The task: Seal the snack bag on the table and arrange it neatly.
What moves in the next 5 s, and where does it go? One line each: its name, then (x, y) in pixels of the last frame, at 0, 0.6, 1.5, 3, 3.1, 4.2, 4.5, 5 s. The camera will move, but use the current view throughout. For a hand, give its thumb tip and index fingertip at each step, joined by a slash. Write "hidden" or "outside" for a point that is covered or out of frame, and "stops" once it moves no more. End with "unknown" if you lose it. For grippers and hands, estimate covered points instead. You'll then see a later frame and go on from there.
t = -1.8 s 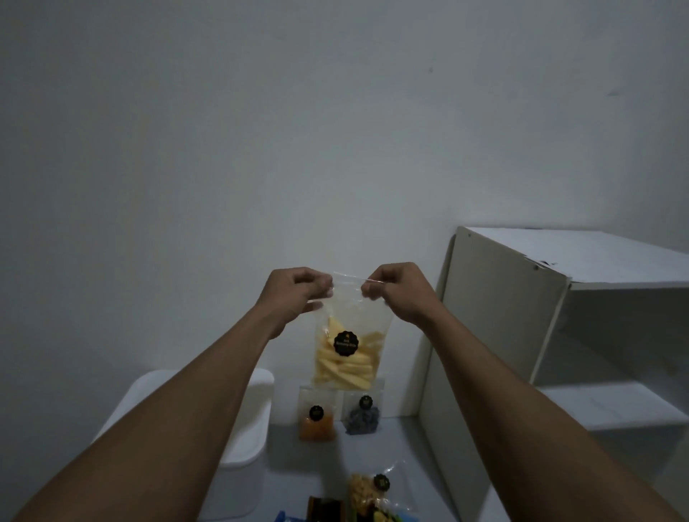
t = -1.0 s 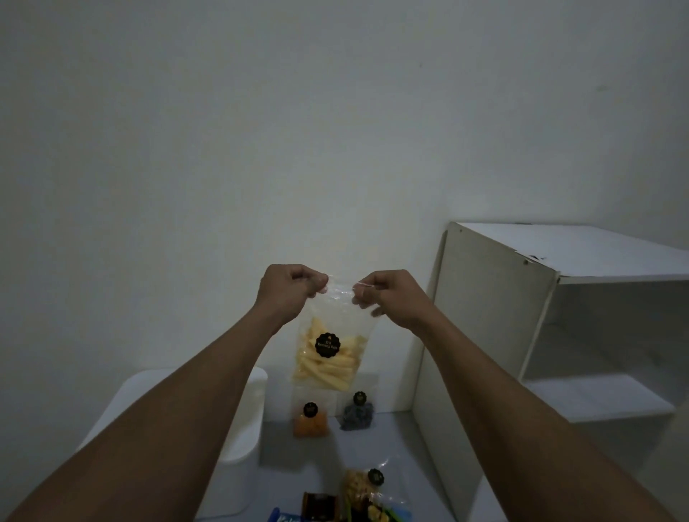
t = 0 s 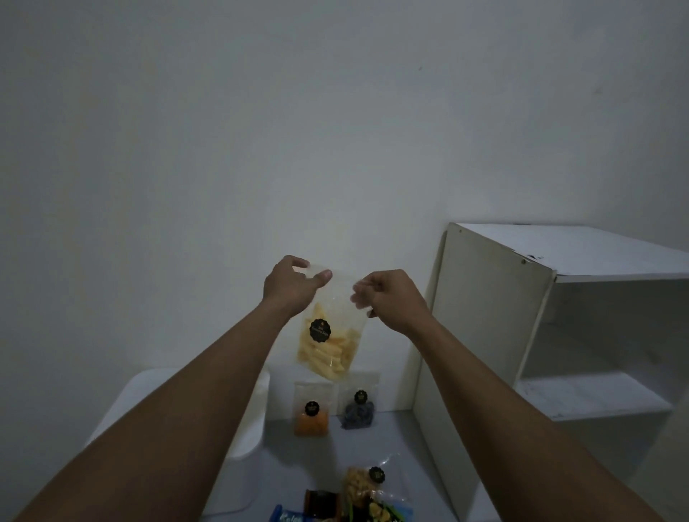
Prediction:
clear bag of yellow snack sticks: (329, 328) (328, 349) (334, 352) (315, 411) (314, 421) stops
clear bag of brown snack nuggets: (371, 480) (371, 480) (371, 480) (371, 480) (371, 480) (366, 412) (356, 373) (346, 353)
left hand: (328, 267)/(309, 269) (338, 309)/(341, 311) (330, 310)/(332, 314) (331, 427)/(323, 424) (355, 443)/(348, 437) (361, 407)/(358, 403) (350, 344)/(349, 349) (346, 306)/(346, 308)
right hand: (360, 285)/(356, 292) (357, 311)/(355, 322) (332, 336)/(339, 335) (363, 422)/(366, 406) (375, 434)/(382, 415) (382, 388)/(374, 389) (365, 347)/(367, 336) (361, 307)/(360, 312)

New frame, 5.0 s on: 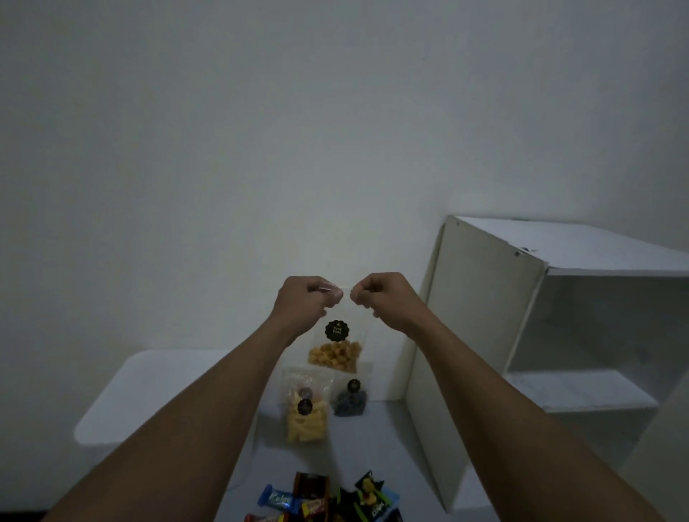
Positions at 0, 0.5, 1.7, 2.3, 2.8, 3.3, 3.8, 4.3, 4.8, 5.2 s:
clear bag of brown snack nuggets: (337, 336) (327, 324) (363, 296) (360, 302) (353, 297) (352, 299) (347, 300) (348, 300) (355, 310) (351, 328)
left hand: (339, 291)/(339, 293) (332, 278)/(332, 278) (352, 252)/(352, 256) (352, 252)/(351, 257) (343, 253)/(342, 259) (338, 250)/(339, 254) (344, 253)/(342, 259) (339, 256)/(338, 261) (340, 274)/(341, 277) (351, 295)/(354, 298)
right hand: (354, 293)/(353, 297) (357, 279)/(359, 284) (374, 252)/(372, 259) (364, 253)/(362, 258) (381, 256)/(378, 262) (366, 254)/(365, 260) (359, 257)/(360, 260) (379, 263)/(375, 270) (361, 280)/(360, 283) (370, 300)/(364, 310)

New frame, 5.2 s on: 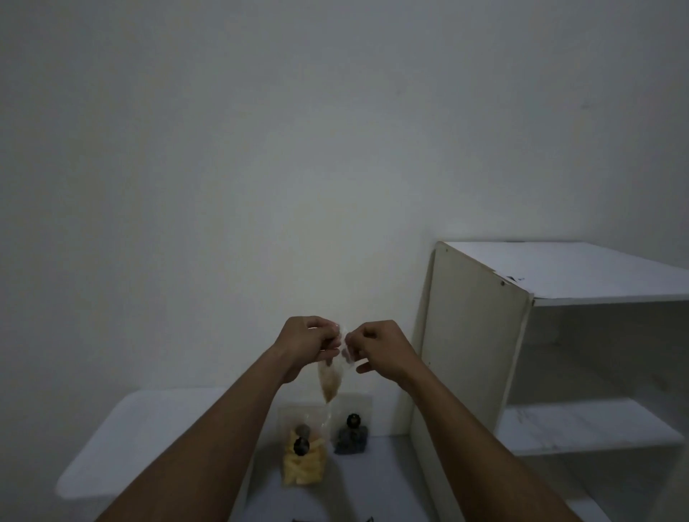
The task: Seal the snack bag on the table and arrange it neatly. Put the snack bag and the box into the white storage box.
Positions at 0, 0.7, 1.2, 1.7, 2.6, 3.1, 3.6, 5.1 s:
clear bag of brown snack nuggets: (332, 369) (352, 413) (358, 442) (357, 441) (351, 444) stops
white storage box lid: (151, 438) (151, 438) (151, 438) (151, 438) (151, 438) (182, 441) (184, 439) outside
left hand: (334, 332)/(337, 335) (333, 391)/(326, 379) (349, 438)/(349, 441) (346, 445)/(341, 439) (223, 386)/(205, 374) (138, 443)/(108, 414) (138, 452)/(96, 437) outside
right hand: (353, 337)/(348, 348) (371, 391)/(360, 394) (373, 432)/(371, 433) (376, 442)/(375, 434) (265, 383)/(293, 376) (217, 426)/(250, 417) (216, 438)/(247, 425) outside

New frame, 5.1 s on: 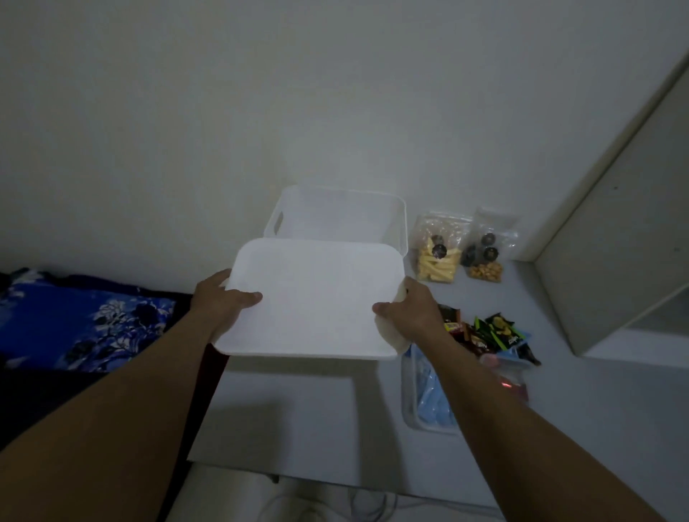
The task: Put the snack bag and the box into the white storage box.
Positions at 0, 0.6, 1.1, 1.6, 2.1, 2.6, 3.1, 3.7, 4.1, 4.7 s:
clear bag of yellow snack sticks: (440, 251) (440, 251) (440, 251) (440, 251) (440, 251) (440, 251) (446, 253) (459, 238) (457, 199) (362, 161)
clear bag of brown snack nuggets: (490, 256) (490, 256) (490, 256) (490, 256) (490, 256) (490, 256) (488, 257) (495, 252) (501, 224) (424, 180)
white storage box lid: (314, 299) (307, 361) (307, 374) (327, 347) stops
left hand: (263, 297)/(241, 276) (262, 359)/(248, 341) (264, 377)/(235, 343) (345, 320)/(330, 293) (479, 250)/(460, 231) (451, 239)/(436, 225) (449, 233)/(428, 221) (454, 208)/(461, 213) (452, 165)/(458, 162) (351, 122)/(357, 124)
right hand: (371, 305)/(393, 294) (358, 369)/(383, 353) (355, 386)/(374, 370) (407, 329)/(419, 325) (502, 254)/(518, 247) (506, 243)/(515, 233) (509, 245)/(517, 233) (514, 236)/(509, 229) (528, 202)/(521, 200) (446, 138)/(441, 142)

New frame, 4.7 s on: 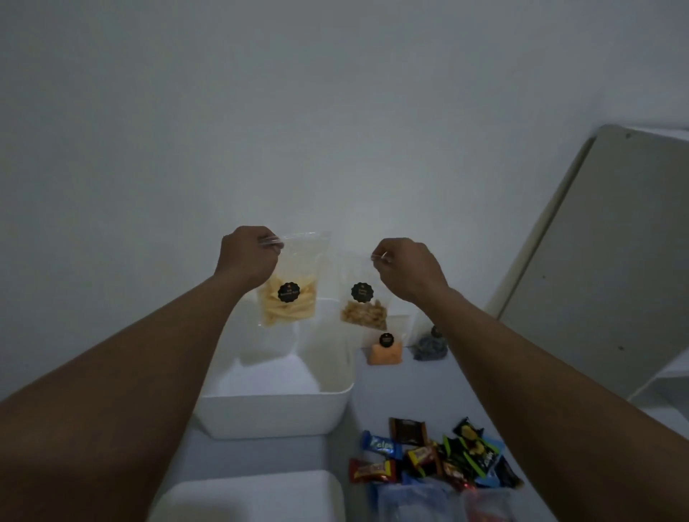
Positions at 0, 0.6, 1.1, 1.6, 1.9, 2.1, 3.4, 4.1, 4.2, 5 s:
clear bag of yellow snack sticks: (291, 284) (249, 329) (274, 346) (310, 353) (310, 354) (315, 352) stops
clear bag of brown snack nuggets: (363, 295) (304, 339) (317, 343) (316, 342) (316, 342) (316, 342) (316, 342) hidden hidden hidden
clear bag of orange snacks: (386, 342) (386, 342) (386, 342) (386, 342) (386, 342) (386, 342) (396, 344) (397, 328) (394, 321) (250, 317)
clear bag of dark snacks: (432, 342) (432, 342) (432, 342) (432, 342) (432, 342) (432, 342) (438, 331) (458, 330) (458, 326) (315, 332)
left hand: (272, 246)/(280, 246) (230, 300)/(237, 300) (259, 317)/(262, 317) (304, 323)/(307, 324) (302, 325)/(294, 317) (302, 325)/(289, 308) (387, 327)/(384, 318) (377, 309)/(395, 295) (374, 293)/(390, 282) (235, 270)/(252, 271)
right hand: (379, 256)/(374, 258) (321, 312)/(312, 313) (334, 312)/(327, 306) (353, 324)/(346, 313) (334, 319)/(347, 307) (331, 320)/(347, 309) (452, 315)/(448, 306) (472, 305)/(452, 292) (469, 297)/(445, 282) (348, 292)/(320, 276)

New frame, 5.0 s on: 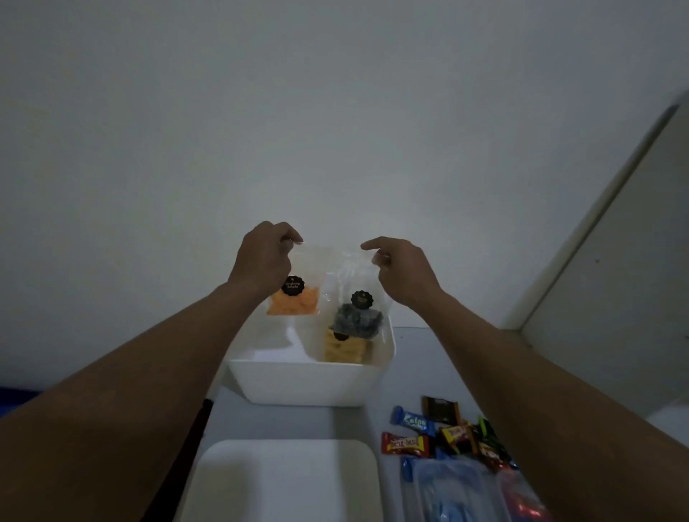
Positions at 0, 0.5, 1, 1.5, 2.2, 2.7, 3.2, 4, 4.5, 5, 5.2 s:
clear bag of orange snacks: (295, 285) (290, 315) (344, 335) (351, 358) (353, 355) (359, 349) (359, 349) (359, 349) hidden hidden hidden
clear bag of dark snacks: (361, 302) (344, 339) (356, 344) (356, 344) (356, 344) (356, 344) (356, 344) (356, 344) hidden hidden hidden
clear container of light blue packets: (456, 494) (456, 494) (456, 494) (456, 494) (456, 494) (456, 494) (441, 518) (493, 477) (525, 519) (527, 521) (528, 507)
clear container of red and blue packets: (524, 499) (524, 499) (524, 499) (524, 499) (524, 499) (524, 499) (524, 499) (524, 499) (524, 499) outside outside
left hand: (282, 237)/(297, 240) (275, 276)/(292, 278) (326, 304)/(340, 307) (336, 328)/(351, 331) (355, 326)/(351, 320) (430, 414)/(418, 389) outside/(424, 496) outside/(510, 496) outside/(512, 501) outside/(506, 486) outside/(507, 469)
right hand: (394, 264)/(365, 248) (358, 307)/(345, 298) (380, 301)/(384, 293) (376, 294)/(383, 294) (385, 307)/(394, 299) (462, 422)/(464, 394) outside/(476, 489) (558, 501)/(544, 471) outside/(582, 502) outside/(587, 493) outside/(590, 482)

